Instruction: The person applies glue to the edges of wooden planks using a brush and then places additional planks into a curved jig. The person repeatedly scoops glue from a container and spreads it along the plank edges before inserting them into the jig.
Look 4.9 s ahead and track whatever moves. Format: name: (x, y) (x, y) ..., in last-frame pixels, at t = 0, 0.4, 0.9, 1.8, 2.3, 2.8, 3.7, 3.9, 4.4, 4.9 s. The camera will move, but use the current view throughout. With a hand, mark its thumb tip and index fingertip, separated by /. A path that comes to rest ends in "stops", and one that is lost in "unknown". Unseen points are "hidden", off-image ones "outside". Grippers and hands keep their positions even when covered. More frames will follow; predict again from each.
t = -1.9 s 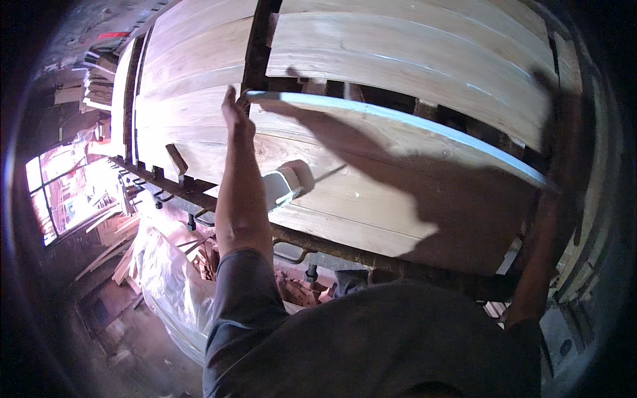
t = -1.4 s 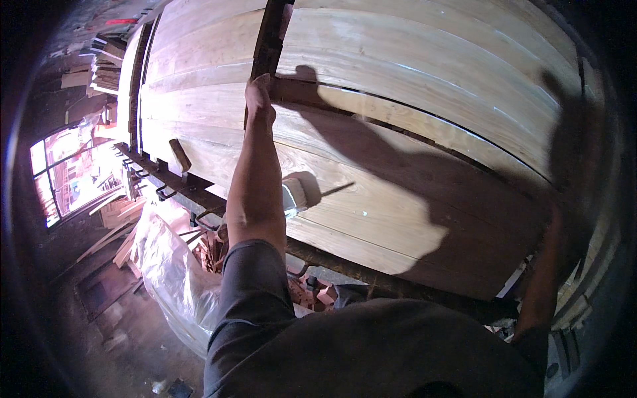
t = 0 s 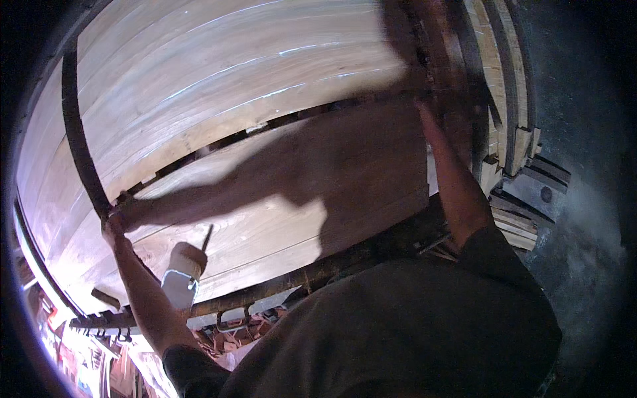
long pale wooden plank: (254, 114) (261, 172) (253, 197) (222, 328) (327, 355) (249, 333) (241, 257) (244, 247) (244, 216) (230, 243)
cut plastic jug of white glue: (178, 292) (178, 292) (178, 292) (178, 292) (178, 292) (178, 292) (178, 292) (178, 292) (193, 291) (197, 289)
glue-covered brush: (191, 284) (191, 284) (191, 284) (191, 284) (191, 284) (191, 284) (191, 284) (191, 284) (191, 284) (215, 284)
left hand: (112, 212)/(109, 207) (104, 229)/(103, 226) (116, 251)/(113, 244) (138, 339)/(121, 314) (170, 374)/(149, 362) (192, 369)/(177, 342) (185, 324)/(177, 339) (162, 314)/(147, 327) (172, 311)/(164, 306) (181, 304)/(166, 301)
right hand: (416, 98)/(420, 92) (450, 106)/(440, 102) (451, 132)/(453, 119) (478, 127)/(472, 109) (471, 149)/(463, 129) (472, 140)/(471, 139) (332, 211)/(321, 192) (329, 194)/(318, 183) (344, 171)/(324, 157) (313, 194)/(288, 180)

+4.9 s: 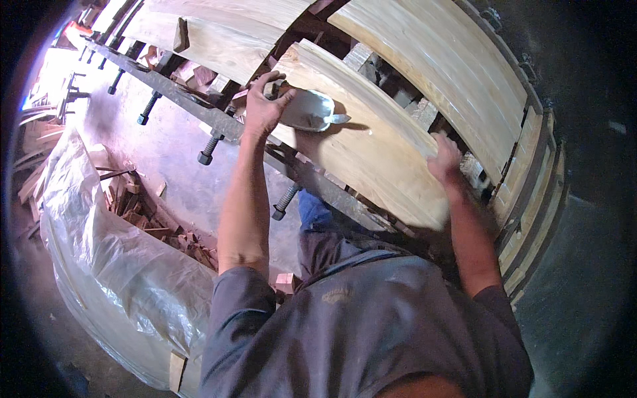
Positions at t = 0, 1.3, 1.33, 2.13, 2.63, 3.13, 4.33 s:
long pale wooden plank: (391, 114) (372, 98) stops
cut plastic jug of white glue: (302, 108) (311, 102) (312, 100) (290, 77) (287, 97) stops
glue-covered brush: (332, 119) (356, 104) (357, 102) (349, 43) (356, 56) (395, 94) (457, 175)
left hand: (292, 91)/(282, 76) (294, 71)/(282, 66) (294, 69)/(283, 64) (259, 50)/(251, 48) (270, 74)/(249, 73) (276, 130)/(246, 117) (260, 132)/(244, 128)
right hand: (432, 158)/(435, 136) (367, 95)/(369, 107) (368, 94)/(370, 106) (368, 40)/(372, 50) (372, 52)/(377, 64) (413, 94)/(418, 103) (468, 177)/(471, 181)

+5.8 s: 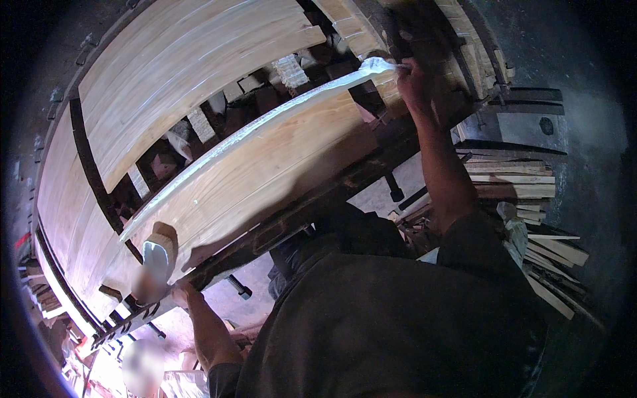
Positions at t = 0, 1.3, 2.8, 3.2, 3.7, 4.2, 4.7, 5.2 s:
glue-covered brush: (384, 66) (137, 202) (159, 230) (111, 227) (124, 223) (137, 213) (107, 248) (171, 183)
right hand: (398, 69)/(402, 61) (140, 194)/(132, 189) (157, 216)/(158, 212) (111, 218)/(106, 214) (124, 215)/(118, 217) (139, 203)/(133, 207) (106, 239)/(103, 242) (176, 175)/(168, 173)

